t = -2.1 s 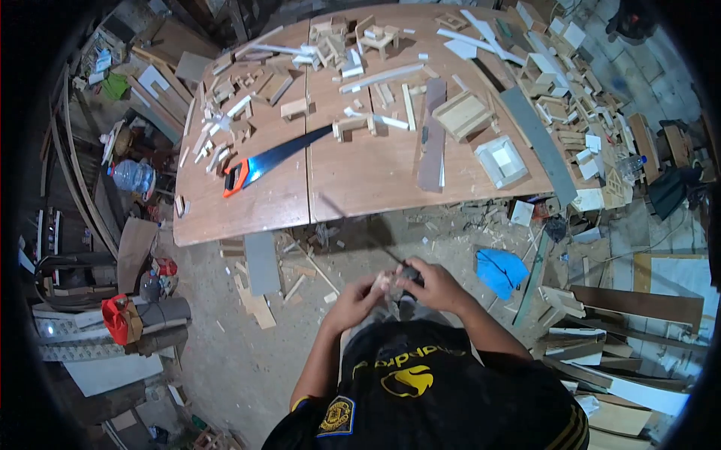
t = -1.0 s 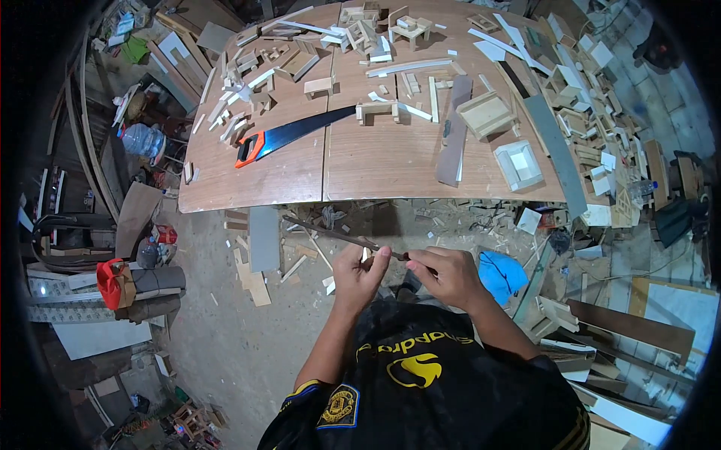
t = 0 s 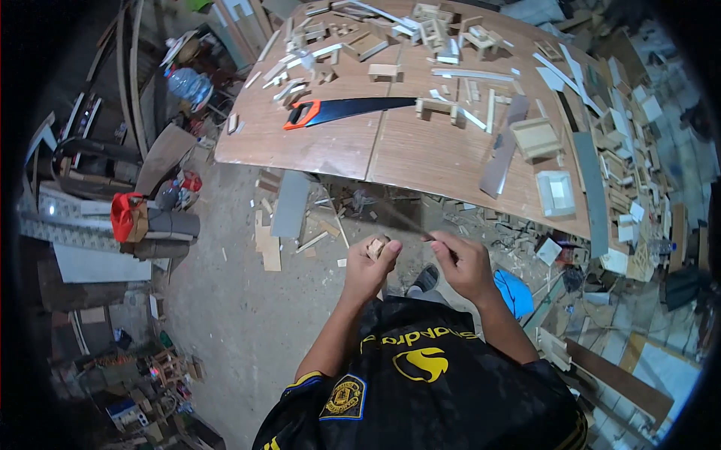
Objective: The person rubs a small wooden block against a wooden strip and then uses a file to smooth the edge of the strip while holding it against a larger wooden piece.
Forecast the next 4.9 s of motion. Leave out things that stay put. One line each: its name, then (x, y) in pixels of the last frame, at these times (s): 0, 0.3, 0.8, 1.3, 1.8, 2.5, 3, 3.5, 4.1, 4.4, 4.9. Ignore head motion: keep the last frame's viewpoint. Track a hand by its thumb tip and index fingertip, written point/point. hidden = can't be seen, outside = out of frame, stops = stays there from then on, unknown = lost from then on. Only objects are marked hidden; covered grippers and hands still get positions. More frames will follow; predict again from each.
thin saw-like file with black handle: (403, 219) (302, 223) (186, 289) (187, 301) (158, 242) (150, 170) (182, 152) (198, 112) (206, 117) (201, 138) (221, 140)
long pale wooden strip: (375, 254) (316, 277) (211, 315) (192, 339) (151, 291) (127, 219) (137, 173) (152, 130) (189, 86) (197, 80) (222, 92)
left hand: (390, 242)/(388, 257) (289, 246)/(335, 254) (189, 302)/(218, 297) (184, 328)/(193, 332) (148, 282)/(153, 286) (127, 211)/(130, 217) (138, 178)/(141, 183) (154, 125)/(155, 131) (193, 87)/(198, 84) (200, 89)/(207, 88) (225, 105)/(231, 104)
right hand: (430, 248)/(428, 237) (333, 259)/(335, 236) (206, 300)/(203, 294) (185, 308)/(187, 304) (155, 251)/(161, 247) (150, 189)/(154, 188) (178, 161)/(182, 156) (189, 127)/(196, 124) (191, 127)/(199, 127) (189, 139)/(195, 142) (212, 140)/(219, 143)

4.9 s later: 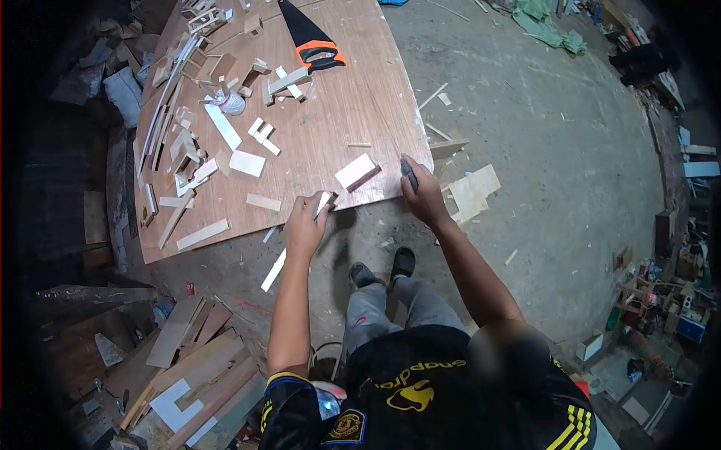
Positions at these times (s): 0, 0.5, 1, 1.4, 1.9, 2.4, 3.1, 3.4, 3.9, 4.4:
thin saw-like file with black handle: (399, 144) (385, 114) (391, 136) (384, 128) (396, 136) (387, 190) (382, 200) (397, 201) (417, 199) (419, 192)
long pale wooden strip: (296, 241) (302, 213) (307, 220) (301, 215) (324, 215) (330, 204) (327, 200) (328, 200) (360, 189) (365, 190)
left hand: (324, 207)/(320, 192) (324, 190)/(316, 179) (328, 200)/(319, 190) (333, 201)/(329, 189) (356, 205)/(356, 194) (366, 197)/(369, 185) (366, 194)/(369, 182) (366, 194)/(368, 183) (404, 187)/(408, 176) (405, 185)/(410, 174)
right hand: (405, 179)/(406, 157) (389, 154)/(390, 138) (394, 162)/(392, 144) (390, 159)/(386, 141) (395, 164)/(397, 139) (400, 231)/(398, 208) (403, 240)/(393, 213) (419, 240)/(407, 216) (439, 233)/(433, 212) (434, 227)/(438, 206)

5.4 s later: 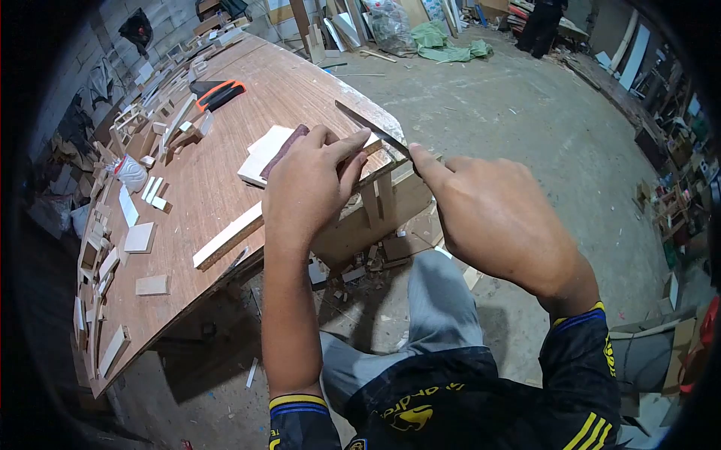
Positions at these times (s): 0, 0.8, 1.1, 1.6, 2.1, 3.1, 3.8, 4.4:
thin saw-like file with black handle: (381, 134) (370, 127) (373, 128) (369, 124) (363, 117) (373, 124) (373, 127) (368, 123)
right hand: (445, 192)/(439, 155) (441, 190)/(413, 145) (440, 194)/(414, 149) (429, 189)/(407, 145) (415, 175)/(402, 134) (440, 187)/(415, 143) (434, 194)/(409, 147) (428, 187)/(403, 145)

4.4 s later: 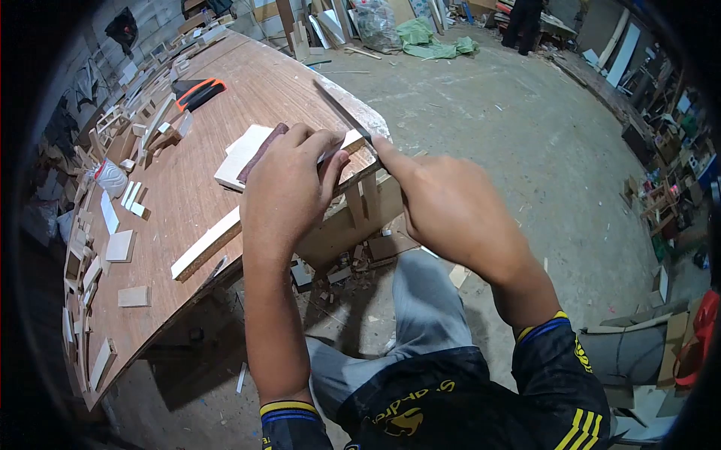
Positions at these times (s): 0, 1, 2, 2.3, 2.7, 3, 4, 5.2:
thin saw-like file with black handle: (351, 120) (342, 119) (338, 118) (340, 121) (337, 115) (341, 119) (365, 128) (365, 130)
right hand: (416, 188)/(389, 144) (412, 168)/(385, 135) (410, 172)/(384, 143) (413, 175)/(391, 147) (395, 162)/(384, 144) (403, 165)/(393, 151) (439, 195)/(412, 151) (441, 188)/(416, 147)

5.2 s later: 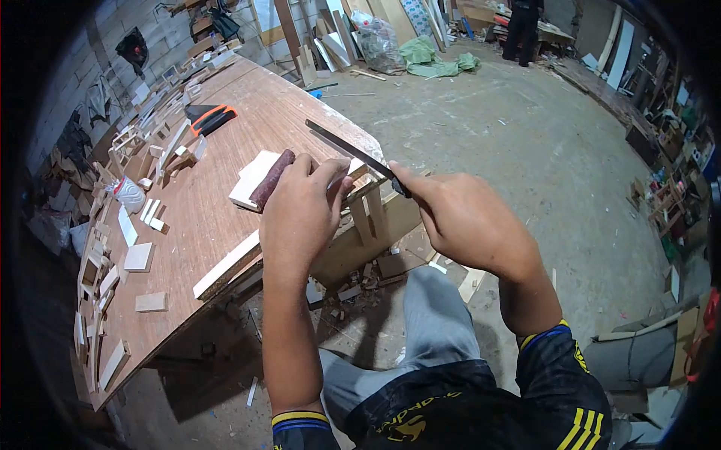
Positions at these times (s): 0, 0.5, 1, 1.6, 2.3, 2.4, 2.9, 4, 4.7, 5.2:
thin saw-like file with black handle: (358, 154) (357, 153) (351, 151) (343, 145) (346, 145) (347, 144) (347, 146) (354, 152) (351, 150) (357, 155)
right hand: (427, 203)/(404, 167) (421, 213)/(401, 168) (415, 204)/(399, 173) (407, 200)/(386, 165) (404, 203)/(380, 165) (404, 201)/(381, 163) (404, 202)/(389, 163) (422, 211)/(395, 174) (414, 207)/(390, 172) (415, 213)/(395, 175)

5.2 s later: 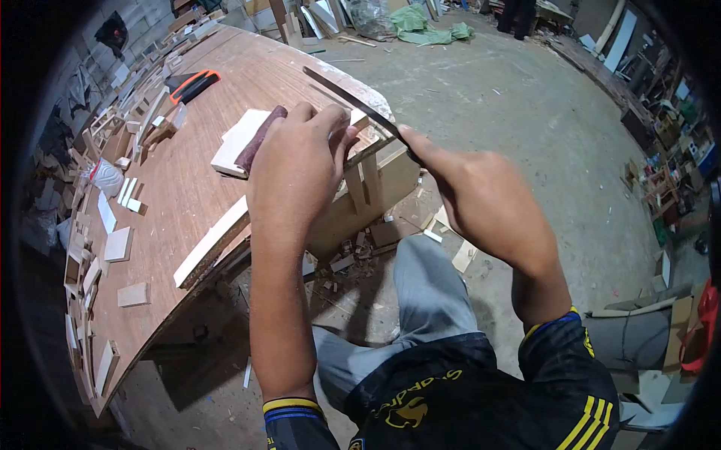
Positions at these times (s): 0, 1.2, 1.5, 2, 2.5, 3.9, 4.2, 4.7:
thin saw-like file with black handle: (364, 108) (351, 101) (365, 109) (407, 113) (417, 100) (366, 108) (372, 109) (374, 106)
long pale wooden strip: (266, 193) (266, 194) (268, 190) (266, 185) (273, 182) (282, 182) stops
right hand: (433, 175)/(409, 132) (416, 153)/(389, 117) (433, 164)/(405, 129) (476, 179)/(451, 140) (469, 176)/(458, 133) (436, 194)/(416, 144) (433, 206)/(415, 148) (445, 206)/(422, 145)

